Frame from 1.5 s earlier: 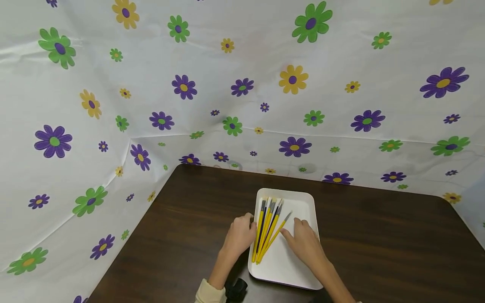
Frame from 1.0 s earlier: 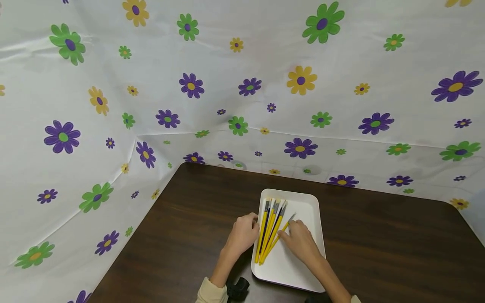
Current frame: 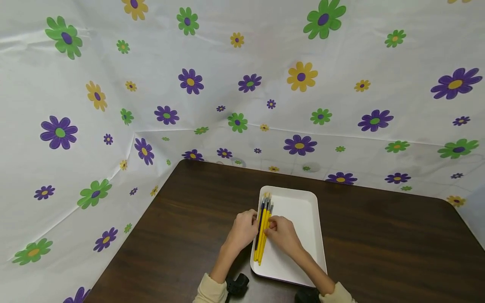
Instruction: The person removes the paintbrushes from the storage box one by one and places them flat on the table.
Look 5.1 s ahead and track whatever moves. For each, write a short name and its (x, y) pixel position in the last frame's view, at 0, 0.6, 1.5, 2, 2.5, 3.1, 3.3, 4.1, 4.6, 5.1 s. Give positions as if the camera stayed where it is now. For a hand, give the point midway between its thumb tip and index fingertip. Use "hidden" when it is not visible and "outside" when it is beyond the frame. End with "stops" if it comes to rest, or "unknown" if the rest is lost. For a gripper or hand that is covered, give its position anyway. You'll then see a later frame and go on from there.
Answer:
wide yellow paintbrush: (264, 229) (262, 225) (260, 225) (259, 224) (258, 224) (259, 224) (260, 225) (283, 221) (305, 215) (321, 216)
thin yellow paintbrush: (264, 242) (262, 246) (260, 249) (260, 249) (260, 249) (260, 249) (260, 249) (279, 253) (296, 251) (298, 250)
right hand: (270, 229) (265, 226) (264, 226) (262, 227) (263, 226) (264, 227) (264, 227) (286, 222) (310, 216) (327, 217)

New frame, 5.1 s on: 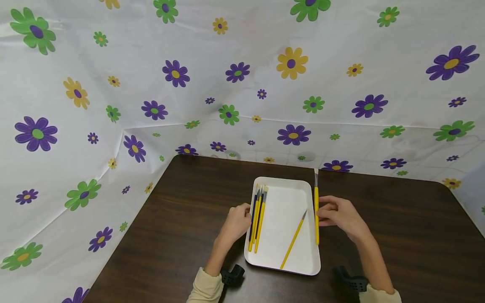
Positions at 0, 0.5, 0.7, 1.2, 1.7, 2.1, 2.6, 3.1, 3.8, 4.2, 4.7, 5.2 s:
wide yellow paintbrush: (316, 207) (334, 214) (340, 219) (354, 229) (361, 231) (361, 233) (360, 234) (351, 238) stops
right hand: (322, 207) (341, 213) (347, 217) (357, 228) (360, 230) stops

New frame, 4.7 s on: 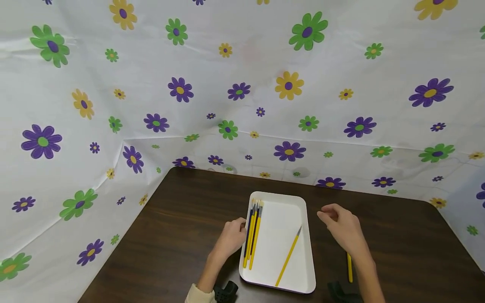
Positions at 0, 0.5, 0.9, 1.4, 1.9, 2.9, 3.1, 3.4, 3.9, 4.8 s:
right hand: (324, 213) (302, 213) (283, 215) (273, 221) (268, 227) (265, 231) (265, 231) (264, 232) (262, 234) (258, 235)

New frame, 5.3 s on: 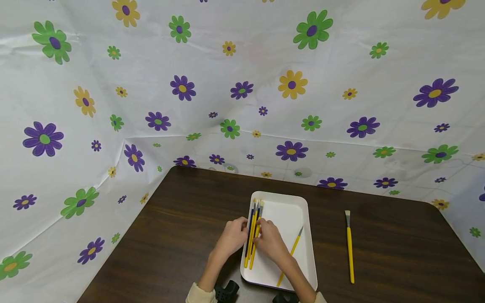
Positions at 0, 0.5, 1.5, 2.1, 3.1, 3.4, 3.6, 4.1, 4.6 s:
wide yellow paintbrush: (255, 235) (255, 234) (255, 235) (260, 235) (276, 223) (283, 222) (288, 219) (299, 216) (314, 215)
right hand: (258, 234) (257, 233) (258, 233) (262, 231) (280, 221) (286, 219) (291, 218) (303, 215) (317, 215)

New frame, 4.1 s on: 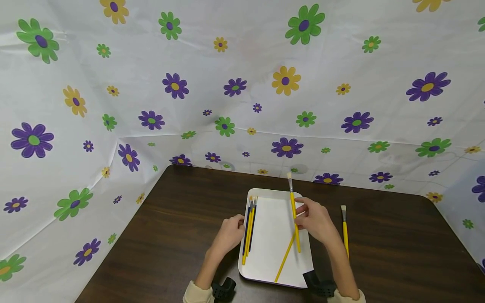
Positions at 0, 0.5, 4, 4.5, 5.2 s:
wide yellow paintbrush: (295, 212) (309, 212) hidden (357, 238) (357, 238)
right hand: (298, 212) (313, 211) unknown

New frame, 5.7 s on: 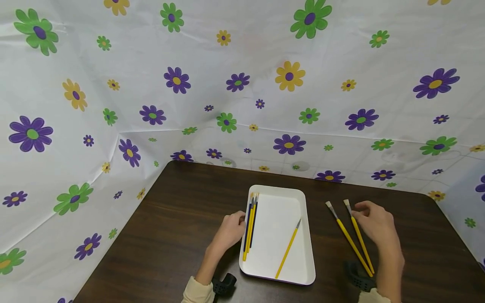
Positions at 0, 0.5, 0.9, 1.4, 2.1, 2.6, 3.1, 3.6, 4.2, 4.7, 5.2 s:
right hand: (361, 211) (334, 205) (316, 207) (290, 212) (265, 221) (256, 223) stops

